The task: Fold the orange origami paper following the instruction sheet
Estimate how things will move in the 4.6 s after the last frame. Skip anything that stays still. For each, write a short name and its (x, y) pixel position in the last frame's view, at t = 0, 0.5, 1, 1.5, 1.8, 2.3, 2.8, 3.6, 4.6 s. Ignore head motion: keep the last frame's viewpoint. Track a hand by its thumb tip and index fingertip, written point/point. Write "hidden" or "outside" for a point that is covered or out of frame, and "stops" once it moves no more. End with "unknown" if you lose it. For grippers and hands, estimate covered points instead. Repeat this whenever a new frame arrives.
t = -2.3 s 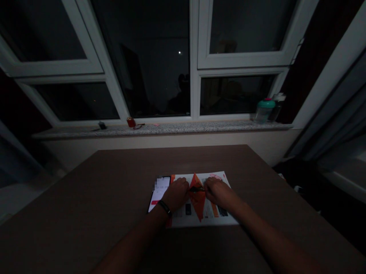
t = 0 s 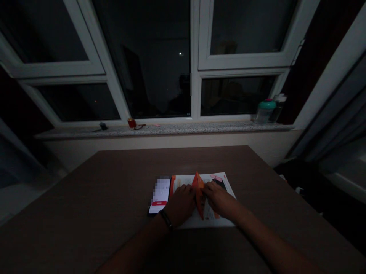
left hand: (194, 199)/(197, 195) (196, 200)/(198, 195) (194, 198)/(196, 197) (192, 188)/(195, 193) (195, 196)/(196, 195) (191, 191)/(196, 193) (191, 191)/(195, 194) (197, 202)/(196, 194) (199, 207)/(198, 199)
right hand: (211, 198)/(201, 194) (209, 198)/(198, 194) (206, 200)/(198, 198) (204, 189)/(199, 192) (201, 198)/(198, 194) (204, 190)/(198, 193) (203, 191)/(199, 195) (201, 202)/(198, 195) (204, 206)/(197, 197)

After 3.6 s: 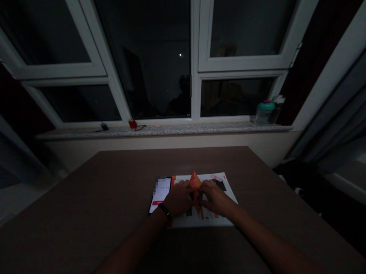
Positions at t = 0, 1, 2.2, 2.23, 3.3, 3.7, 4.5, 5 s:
left hand: (197, 202)/(196, 194) (199, 206)/(198, 199) (198, 202)/(199, 200) (198, 202)/(199, 200) (194, 193)/(193, 196) (194, 195)/(192, 197) (195, 194)/(192, 196) (191, 195)/(189, 195)
right hand: (201, 202)/(198, 195) (203, 205)/(196, 197) (207, 200)/(199, 192) (207, 201)/(199, 192) (203, 194)/(204, 196) (203, 194)/(204, 197) (202, 194)/(205, 196) (207, 195)/(205, 197)

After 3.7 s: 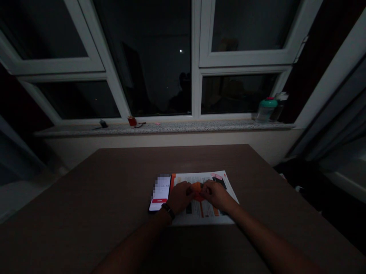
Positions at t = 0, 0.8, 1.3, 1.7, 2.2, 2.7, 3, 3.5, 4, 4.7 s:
left hand: (194, 193)/(192, 195) (195, 192)/(192, 194) (191, 193)/(189, 193) (190, 192)/(190, 193) (195, 194)/(194, 189) (194, 193)/(194, 195) (201, 203)/(203, 192) (200, 199)/(200, 196) (199, 197)/(200, 196) (199, 196)/(200, 191)
right hand: (203, 192)/(204, 195) (202, 192)/(205, 194) (207, 193)/(206, 195) (207, 195)/(202, 189) (205, 204)/(201, 198) (205, 208)/(199, 201) (205, 206)/(200, 201) (203, 199)/(201, 198) (202, 198)/(201, 200) (204, 194)/(206, 198)

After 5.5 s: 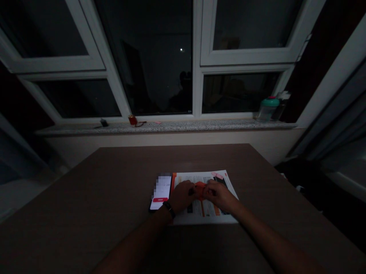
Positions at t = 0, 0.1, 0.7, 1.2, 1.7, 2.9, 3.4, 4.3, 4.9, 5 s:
left hand: (198, 195)/(195, 196) (197, 194)/(195, 195) (196, 191)/(193, 194) (195, 191)/(191, 192) (195, 191)/(198, 190) (199, 199)/(200, 189) (200, 195)/(198, 192) (196, 194)/(201, 192) (203, 212)/(201, 187) (201, 209)/(202, 188)
right hand: (205, 195)/(205, 197) (205, 194)/(206, 197) (205, 192)/(208, 195) (206, 192)/(209, 192) (209, 194)/(201, 191) (202, 195)/(204, 190) (203, 192)/(204, 194) (204, 192)/(201, 191) (205, 213)/(199, 186) (205, 210)/(199, 186)

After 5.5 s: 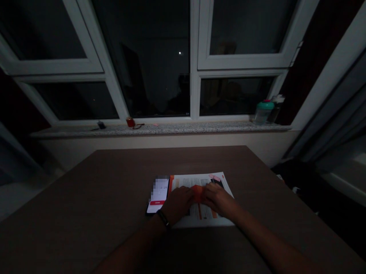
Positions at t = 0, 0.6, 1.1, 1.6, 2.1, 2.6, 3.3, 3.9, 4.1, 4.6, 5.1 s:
right hand: (203, 201)/(202, 200) (202, 196)/(203, 199) (203, 195)/(203, 197) (203, 195)/(203, 197) (203, 194)/(204, 197) (203, 195)/(206, 195) (205, 198)/(200, 202) (204, 199)/(199, 198) (202, 205)/(196, 203) (204, 206)/(201, 199) (201, 203)/(200, 200)

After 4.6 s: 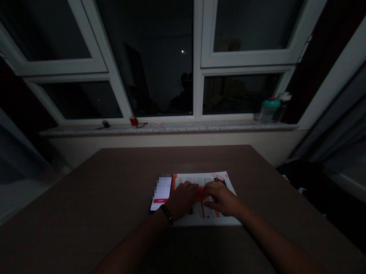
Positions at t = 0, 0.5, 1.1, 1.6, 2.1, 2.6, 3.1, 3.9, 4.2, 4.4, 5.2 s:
right hand: (207, 205)/(204, 198) (204, 202)/(203, 198) (203, 196)/(204, 197) (203, 196)/(204, 197) (205, 194)/(205, 196) (205, 195)/(205, 196) (209, 194)/(204, 197) (205, 199)/(198, 188) (206, 206)/(198, 188) (206, 205)/(198, 188) (205, 203)/(198, 191)

